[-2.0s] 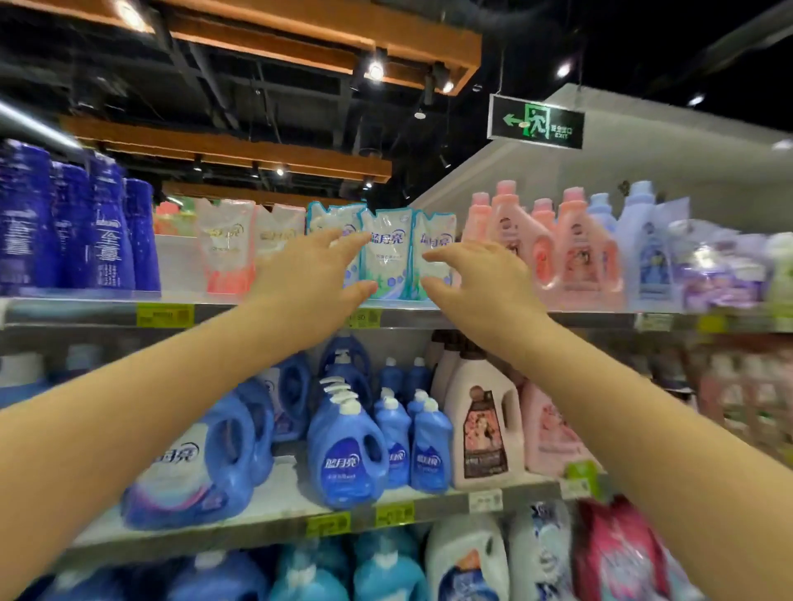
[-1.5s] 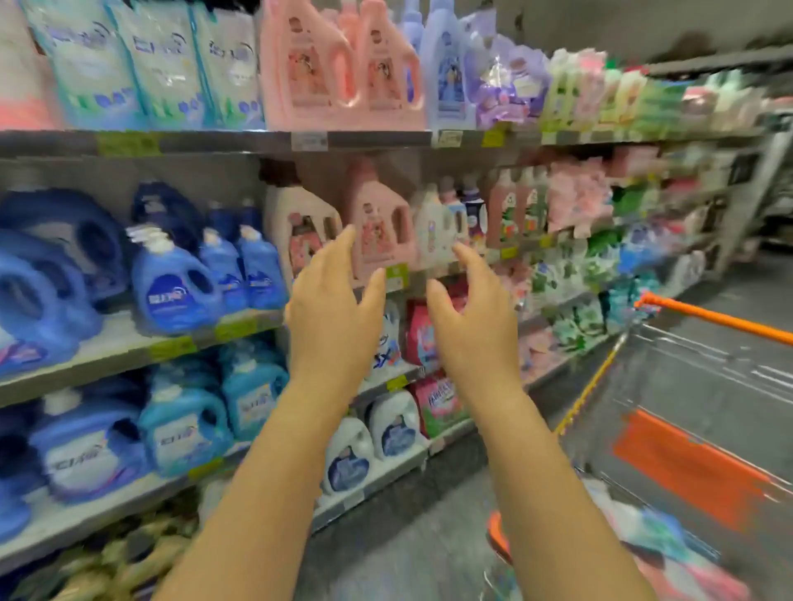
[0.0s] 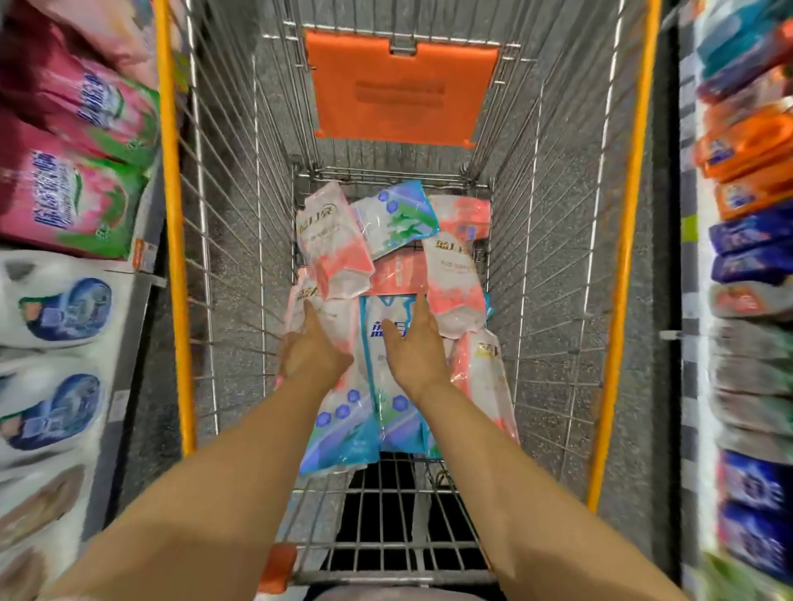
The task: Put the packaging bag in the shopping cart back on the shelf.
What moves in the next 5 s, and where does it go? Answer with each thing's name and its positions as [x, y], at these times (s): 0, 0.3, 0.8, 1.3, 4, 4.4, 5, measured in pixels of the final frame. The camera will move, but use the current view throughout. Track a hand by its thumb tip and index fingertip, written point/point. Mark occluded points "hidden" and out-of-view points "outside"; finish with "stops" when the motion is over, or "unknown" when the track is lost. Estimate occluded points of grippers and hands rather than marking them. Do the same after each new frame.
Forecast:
pink and white detergent refill pouch: [316, 325] [322, 317] [435, 382] hidden hidden hidden hidden
left hand: [349, 361]/[304, 296] [310, 340]/[300, 303] [417, 408]/[392, 335] unknown
right hand: [386, 319]/[422, 288] [378, 330]/[400, 320] [421, 364]/[391, 387] unknown

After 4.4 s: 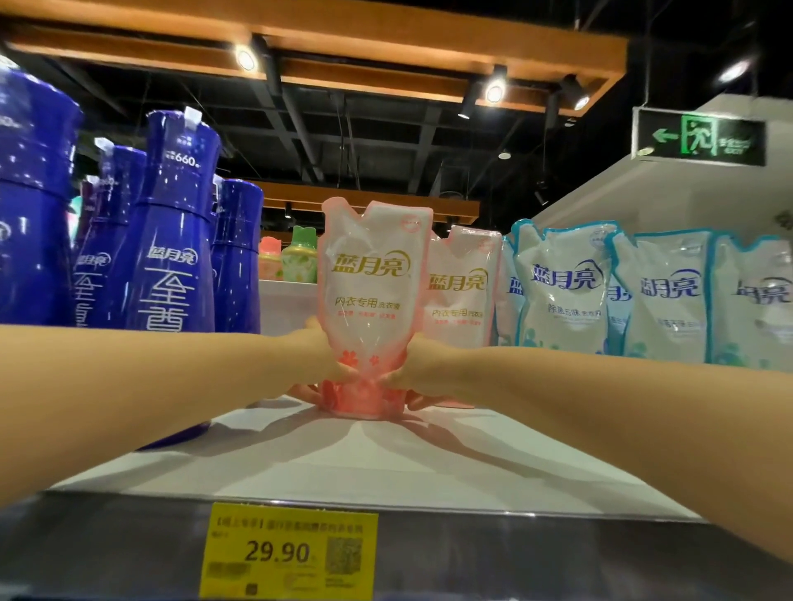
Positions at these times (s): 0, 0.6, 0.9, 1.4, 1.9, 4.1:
right hand: [372, 391]/[378, 379] [416, 324]/[435, 310] [410, 303]/[425, 301] unknown

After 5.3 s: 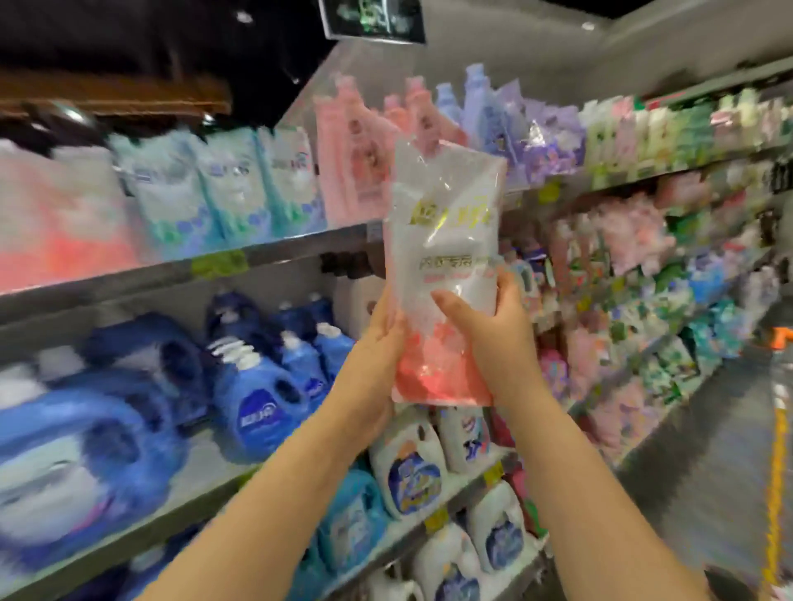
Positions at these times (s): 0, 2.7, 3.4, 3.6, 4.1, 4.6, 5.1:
pink and white detergent refill pouch: [444, 273] hidden hidden hidden [76, 206] stops

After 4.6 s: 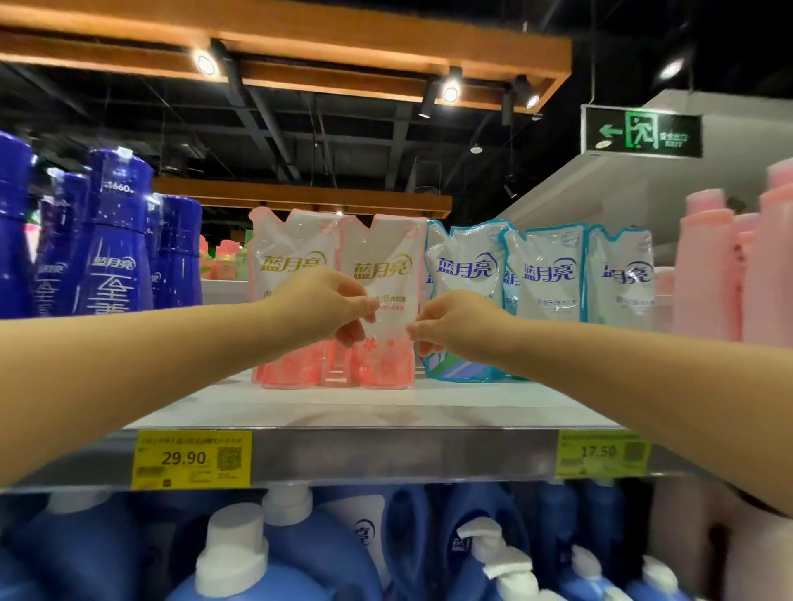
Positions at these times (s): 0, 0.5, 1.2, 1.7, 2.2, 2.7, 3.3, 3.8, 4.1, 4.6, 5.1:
left hand: [380, 296]/[378, 317] [498, 255]/[467, 287] unknown
right hand: [401, 324]/[406, 339] [573, 305]/[585, 349] unknown

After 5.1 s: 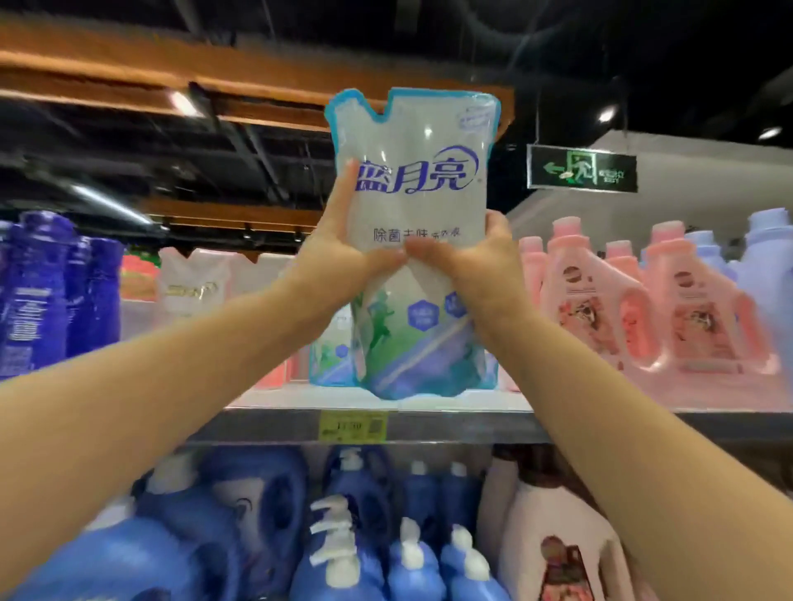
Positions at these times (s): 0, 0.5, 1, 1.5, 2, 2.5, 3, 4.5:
blue and white detergent refill pouch: [416, 242] [356, 284] [344, 323] [343, 322] [341, 317] stops
left hand: [407, 258]/[358, 167] [359, 282]/[325, 224] [342, 320]/[320, 268] [328, 356]/[308, 294] [326, 342]/[300, 280] [343, 329]/[340, 329] [398, 546]/[424, 585] unknown
right hand: [405, 241]/[451, 214] [347, 275]/[387, 262] [334, 312]/[374, 295] [337, 363]/[379, 312] [342, 344]/[387, 300] [349, 340]/[370, 321] [439, 477]/[434, 493] unknown

